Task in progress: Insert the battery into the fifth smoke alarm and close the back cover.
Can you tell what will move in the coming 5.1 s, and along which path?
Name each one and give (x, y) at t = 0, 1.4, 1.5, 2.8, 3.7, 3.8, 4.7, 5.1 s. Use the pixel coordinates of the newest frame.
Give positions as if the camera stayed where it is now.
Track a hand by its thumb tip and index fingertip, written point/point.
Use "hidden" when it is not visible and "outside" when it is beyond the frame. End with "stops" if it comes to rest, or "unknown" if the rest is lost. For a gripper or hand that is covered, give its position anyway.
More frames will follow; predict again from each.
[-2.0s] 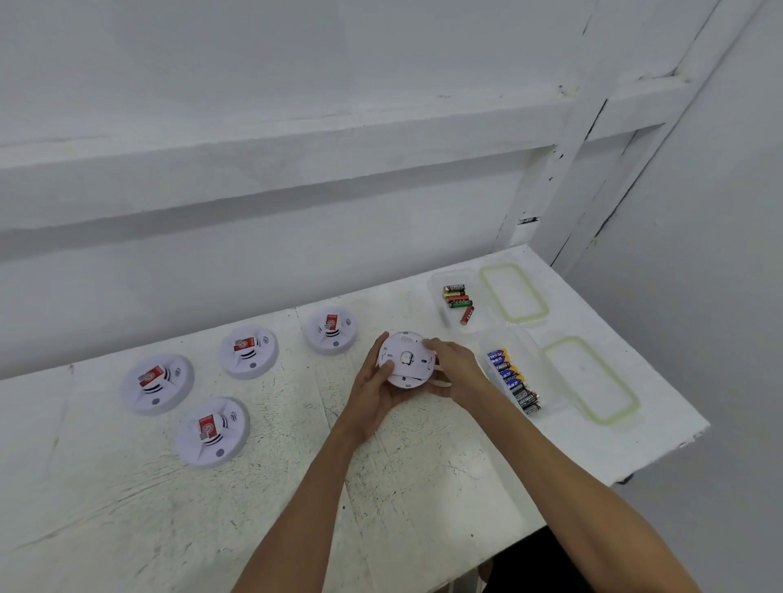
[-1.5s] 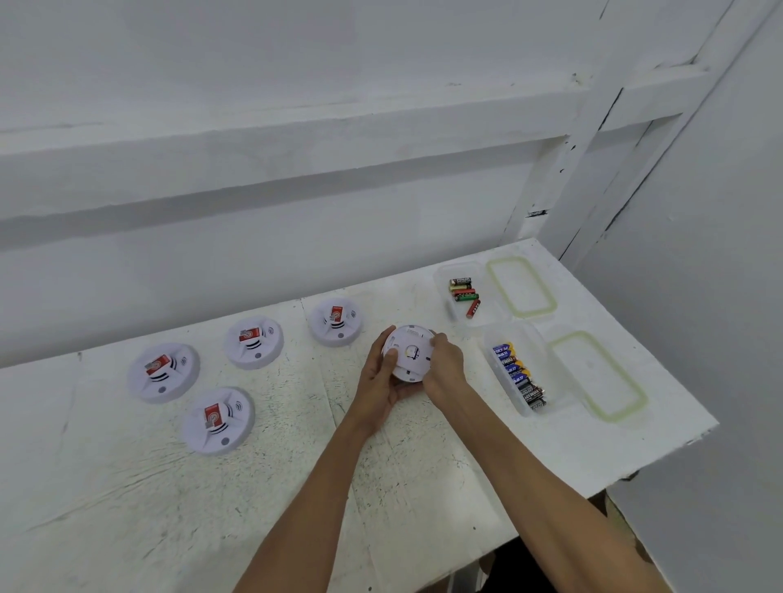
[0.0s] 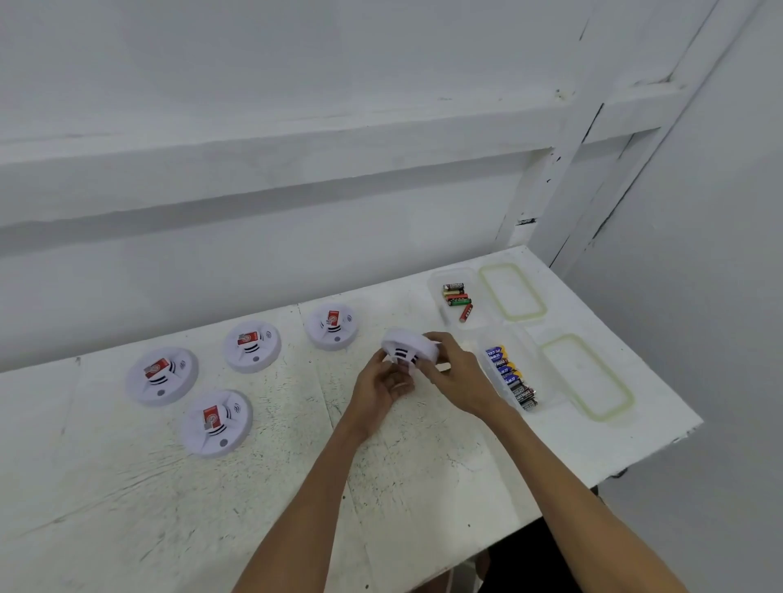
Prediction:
white round smoke alarm: (410, 348) (422, 371) (423, 372) (418, 368) stops
left hand: (390, 364)/(403, 355) (412, 375)/(406, 349) (420, 381)/(409, 348) (423, 388)/(407, 346) (402, 374)/(405, 350) (396, 369)/(408, 352) stops
right hand: (420, 360)/(425, 341) (425, 343)/(431, 342) (429, 342)/(429, 345) (437, 362)/(430, 365) stops

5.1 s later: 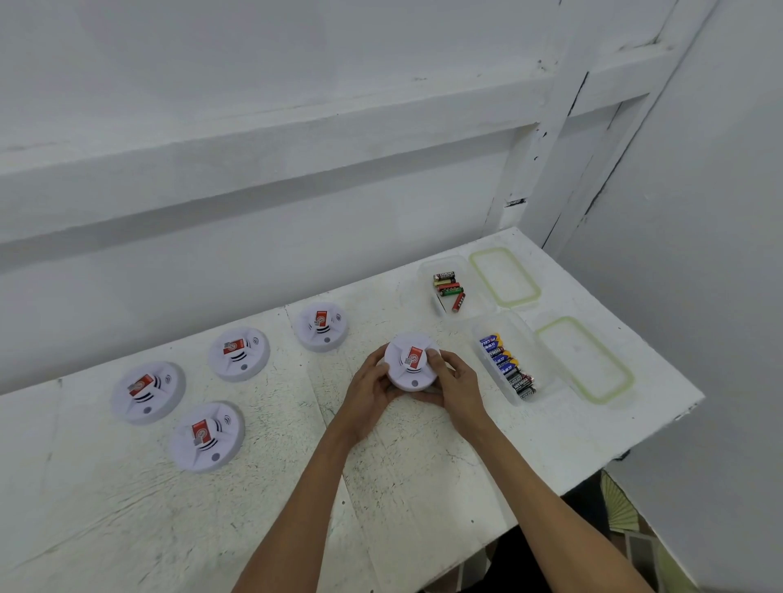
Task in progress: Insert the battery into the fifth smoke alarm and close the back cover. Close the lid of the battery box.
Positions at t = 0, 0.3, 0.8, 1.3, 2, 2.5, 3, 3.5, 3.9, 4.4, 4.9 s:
white round smoke alarm: (412, 361) (412, 361) (412, 361) (412, 361) (412, 361) (408, 364) (329, 381) (316, 391) stops
left hand: (386, 367)/(397, 350) (386, 368)/(397, 352) (386, 368)/(398, 351) (386, 368)/(397, 352) (386, 368)/(397, 354) (384, 372)/(387, 351) (303, 393)/(299, 367) (297, 401)/(294, 386) (295, 403)/(290, 381) (363, 351)/(367, 331) (448, 305)/(442, 290)
right hand: (431, 353)/(424, 354) (430, 354)/(425, 354) (430, 354)/(425, 354) (430, 354)/(425, 354) (429, 354)/(424, 355) (426, 355)/(419, 359) (344, 361)/(354, 362) (335, 376)/(341, 374) (336, 376)/(342, 375) (405, 336)/(399, 336) (505, 281)/(497, 280)

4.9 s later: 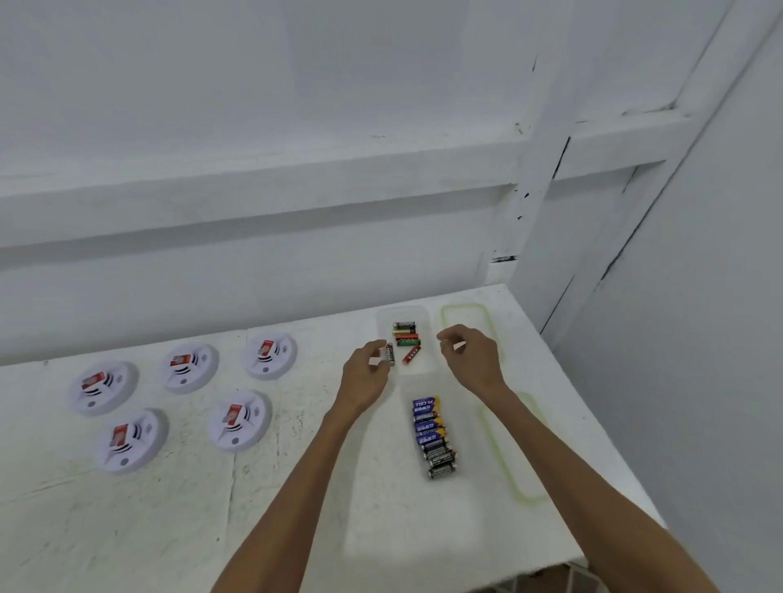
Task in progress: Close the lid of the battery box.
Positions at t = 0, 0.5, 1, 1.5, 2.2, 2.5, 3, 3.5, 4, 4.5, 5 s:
clear lid with green rim: (470, 330) (470, 330) (470, 337) (433, 303) (402, 327) (406, 331) (407, 328) (405, 340) (408, 319) stops
left hand: (383, 358)/(385, 340) (388, 361)/(389, 338) (391, 356)/(389, 334) (387, 334)/(376, 318) (383, 339)/(375, 333) (383, 337)/(375, 327) (380, 338)/(380, 329) (389, 342)/(378, 341) (391, 318)/(381, 317) (391, 322)/(385, 324) (391, 322)/(382, 327)
right hand: (446, 343)/(439, 341) (452, 343)/(450, 344) (483, 351)/(511, 343) (444, 315)/(450, 307) (422, 332)/(429, 320) (425, 332)/(437, 331) (421, 335)/(434, 328) (422, 335)/(438, 336) (426, 314)/(439, 315) (429, 317)/(439, 319) (428, 320)/(434, 323)

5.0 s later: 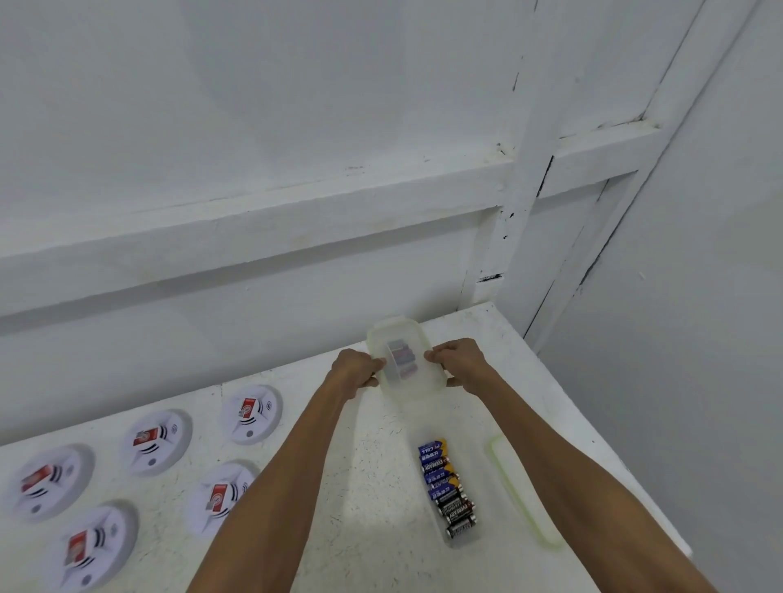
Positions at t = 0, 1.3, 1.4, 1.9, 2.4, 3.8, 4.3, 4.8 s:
clear lid with green rim: (531, 492) (531, 492) (531, 492) (531, 492) (531, 492) (562, 546) outside (467, 558)
left hand: (384, 360)/(374, 365) (385, 367)/(368, 343) (385, 368)/(357, 325) (395, 356)/(377, 331) (395, 356)/(378, 334) (424, 476)/(412, 426) (408, 436)/(425, 438) (414, 449)/(398, 420)
right hand: (425, 355)/(430, 356) (424, 352)/(433, 343) (415, 366)/(424, 342) (424, 410)/(429, 341) (426, 401)/(430, 345) (568, 467)/(574, 457) (454, 479)/(461, 454) (474, 455)/(494, 432)

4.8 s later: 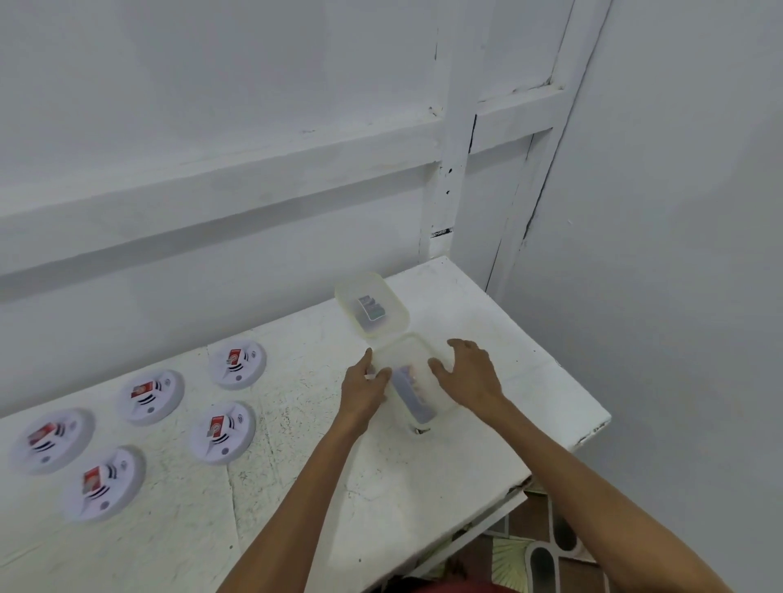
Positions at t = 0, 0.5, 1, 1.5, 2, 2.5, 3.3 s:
left hand: (384, 368)/(369, 349) (393, 374)/(379, 398) (392, 383)/(381, 380) (395, 381)/(386, 356) (396, 379)/(386, 348) (399, 350)/(390, 358) (359, 336)/(363, 359)
right hand: (433, 361)/(450, 346) (424, 371)/(459, 377) (426, 370)/(439, 361) (444, 447)/(426, 348) (442, 441)/(426, 349) (438, 442)/(425, 351) (415, 420)/(418, 339)

